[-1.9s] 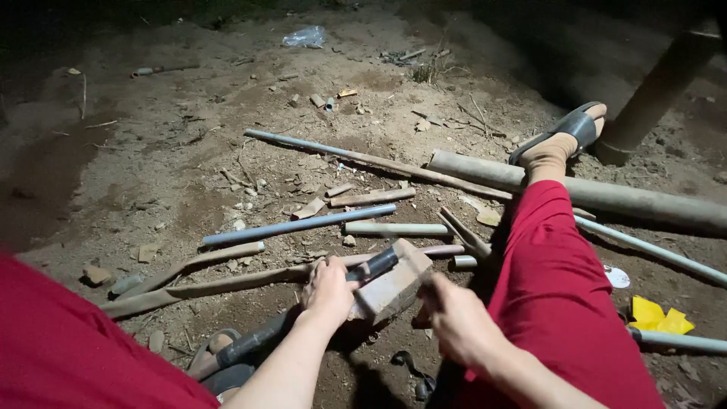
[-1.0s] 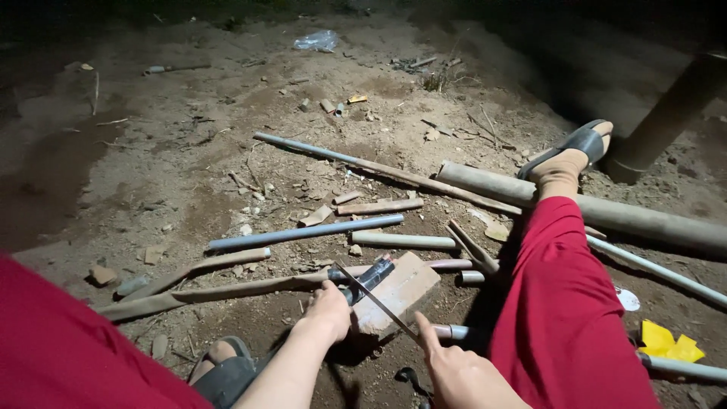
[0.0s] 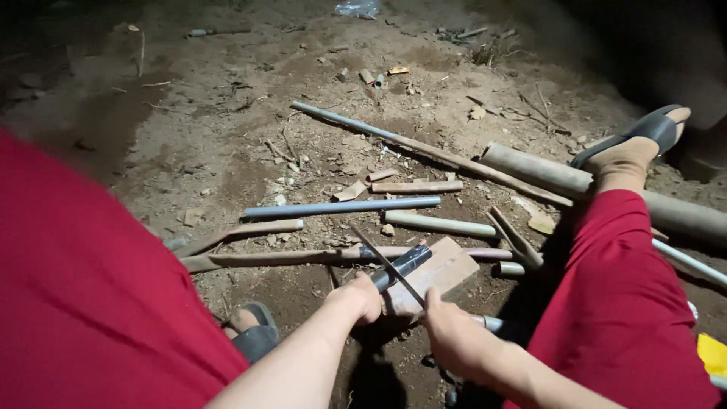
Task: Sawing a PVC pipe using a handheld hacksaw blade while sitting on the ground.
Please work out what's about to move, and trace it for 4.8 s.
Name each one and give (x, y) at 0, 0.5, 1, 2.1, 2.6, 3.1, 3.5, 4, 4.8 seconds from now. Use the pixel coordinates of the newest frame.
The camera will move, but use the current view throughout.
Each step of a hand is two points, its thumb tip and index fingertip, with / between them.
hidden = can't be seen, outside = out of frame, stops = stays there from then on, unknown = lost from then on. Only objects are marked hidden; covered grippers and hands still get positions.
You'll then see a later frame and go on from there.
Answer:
hacksaw blade: (389, 266) (412, 293) (403, 282) (398, 277) (398, 277) (401, 278) (408, 284) (408, 289) (396, 270)
left hand: (364, 311)/(352, 275) (364, 312)/(363, 311) (369, 309)/(369, 305) (368, 309)/(359, 284) (365, 310)/(352, 270) stops
right hand: (434, 324)/(435, 313) (458, 370)/(461, 360) (459, 360)/(476, 351) (457, 340)/(478, 345) (460, 344)/(474, 334) (452, 337)/(469, 324) (445, 343)/(459, 348) (446, 348)/(452, 349) (428, 324)/(433, 336)

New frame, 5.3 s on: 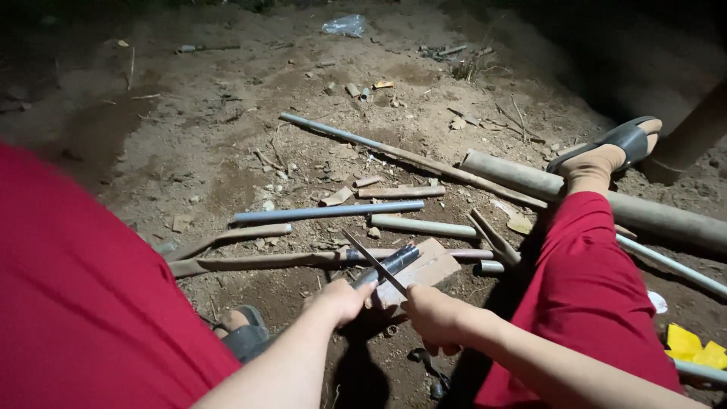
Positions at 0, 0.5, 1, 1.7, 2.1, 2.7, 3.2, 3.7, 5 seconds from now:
hacksaw blade: (376, 264) (382, 271) (379, 269) (378, 271) (389, 287) (385, 276) (381, 273) (378, 265) (385, 275)
left hand: (370, 282)/(351, 306) (338, 272)/(343, 302) (342, 276)/(346, 307) stops
right hand: (410, 316)/(415, 332) (431, 341)/(436, 346) (433, 341)/(440, 346) (413, 344)/(432, 341) (436, 347)/(446, 343) (419, 334)/(426, 333) (430, 331)/(448, 332) (426, 329)/(443, 328) (427, 347)/(427, 342)

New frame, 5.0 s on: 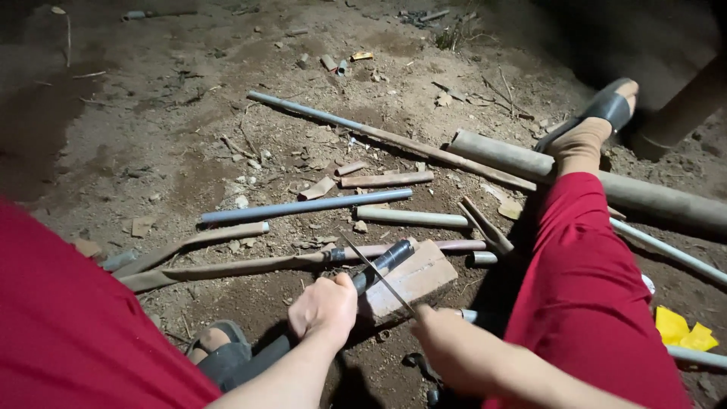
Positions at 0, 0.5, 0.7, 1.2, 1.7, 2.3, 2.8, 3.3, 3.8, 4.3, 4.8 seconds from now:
hacksaw blade: (378, 274) (373, 269) (393, 289) (396, 286) (394, 287) (396, 290) (392, 282) (385, 280) (379, 263) (408, 209) (405, 205)
PVC pipe wrapped in black tape: (365, 278) (363, 278) (362, 276) (364, 275) (365, 277) (364, 277) (366, 276) (367, 283) (367, 276) (359, 268) (369, 243)
left hand: (333, 277)/(340, 310) (334, 277)/(341, 311) (334, 276)/(342, 309) (336, 274)/(343, 309) (334, 275)/(342, 308) (334, 274)/(341, 305) (335, 273)/(342, 305) (337, 277)/(340, 310) (338, 271)/(344, 301) (331, 267)/(336, 299) (339, 239)/(339, 271)
right hand: (427, 347)/(426, 341) (415, 335)/(422, 346) (448, 337)/(442, 349) (457, 356)/(451, 344) (455, 355)/(456, 352) (448, 349)/(446, 350) (448, 354)/(451, 360) (418, 329)/(416, 332) (404, 317)/(411, 340) (445, 253)/(436, 265) (440, 289)/(442, 271)

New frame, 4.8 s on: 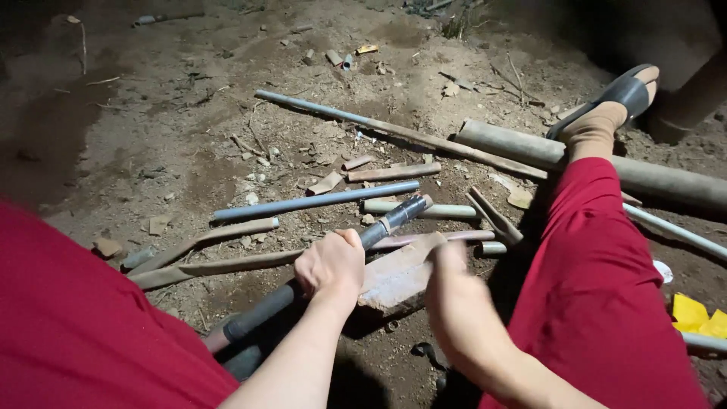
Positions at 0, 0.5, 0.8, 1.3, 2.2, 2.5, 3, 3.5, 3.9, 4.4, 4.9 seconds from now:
hacksaw blade: (405, 196) (403, 193) (389, 219) (396, 215) (402, 229) (402, 227) (391, 216) (457, 136) (409, 172) (406, 178) (412, 177)
PVC pipe wrapped in black tape: (370, 235) (369, 230) (372, 226) (380, 227) (381, 237) (383, 236) (390, 249) (381, 218) (393, 215) (405, 221) (405, 221)
left hand: (340, 232)/(341, 263) (340, 228)/(345, 256) (343, 221)/(350, 251) (351, 220)/(355, 256) (348, 223)/(349, 258) (355, 223)/(363, 255) (382, 242)/(393, 266) (354, 209)/(351, 241) (365, 206)/(371, 241) (374, 212)/(375, 249) (375, 212)/(378, 250)
right hand: (441, 282)/(443, 264) (438, 305)/(445, 293) (428, 300)/(437, 299) (436, 311)/(445, 303) (433, 280)/(416, 299) (428, 290)/(420, 303) (439, 287)/(436, 292) (451, 259)/(448, 246) (437, 268)/(433, 255) (437, 275)/(435, 261) (437, 272)/(434, 261)

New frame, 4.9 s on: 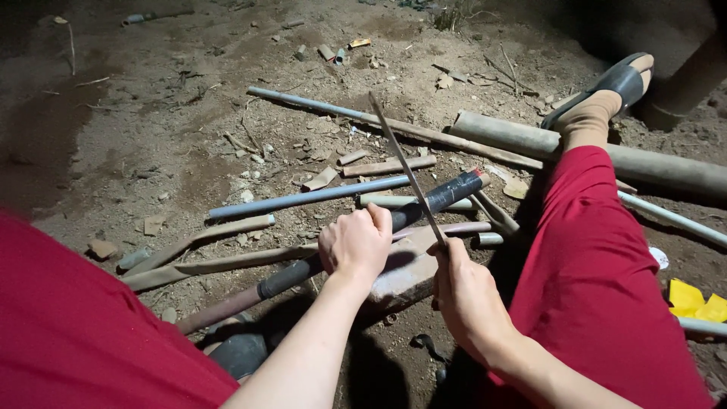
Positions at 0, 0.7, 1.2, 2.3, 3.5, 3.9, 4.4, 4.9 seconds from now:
hacksaw blade: (409, 172) (410, 172) (407, 175) (417, 210) (397, 207) (399, 199) (390, 170) (398, 159)
PVC pipe wrapped in black tape: (403, 216) (405, 218) (404, 218) (407, 232) (387, 229) (378, 220) (397, 186) (388, 179)
left hand: (374, 207)/(377, 246) (375, 209)/(379, 247) (373, 210)/(378, 248) (375, 221)/(371, 259) (359, 216)/(361, 248) (357, 202)/(353, 238) (396, 189)/(383, 232) (371, 150)/(380, 211)
right hand: (436, 266)/(433, 255) (438, 263)/(435, 255) (439, 271)/(436, 257) (448, 286)/(449, 269) (426, 267)/(425, 281) (427, 257)/(403, 262) (424, 219)/(413, 196) (438, 196)/(414, 170)

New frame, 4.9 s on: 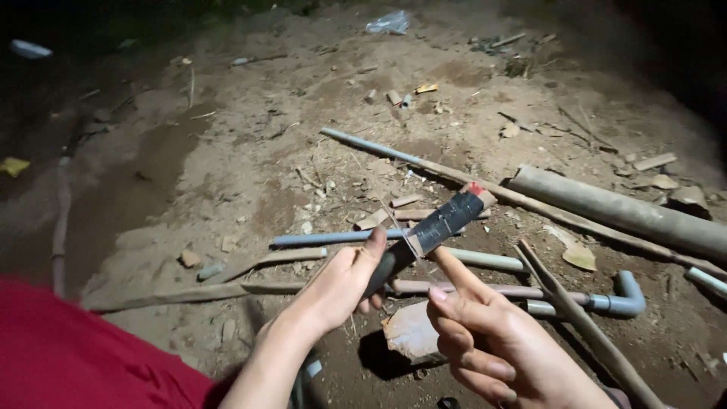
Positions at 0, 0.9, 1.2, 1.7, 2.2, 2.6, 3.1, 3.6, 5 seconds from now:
hacksaw blade: (407, 241) (388, 281) (387, 270) (386, 266) (401, 278) (387, 274) (397, 266) (395, 260) (406, 238)
PVC pipe wrapped in black tape: (396, 258) (394, 303) (398, 299) (389, 284) (397, 303) (390, 308) (400, 295) (389, 280) (405, 274)
left hand: (379, 233)/(387, 286) (380, 279)/(365, 325) (389, 278)/(371, 329) (360, 259)/(389, 311) (379, 288)/(391, 325) (367, 294)/(383, 330) (368, 278)/(365, 319) (364, 263)/(380, 303) (377, 258)/(378, 299)
right hand: (444, 291)/(424, 248) (423, 343)/(405, 305) (425, 336)/(406, 297) (428, 324)/(408, 279) (430, 319)/(408, 293) (417, 319)/(397, 317) (432, 295)/(400, 312) (443, 284)/(455, 326) (451, 285)/(442, 312)

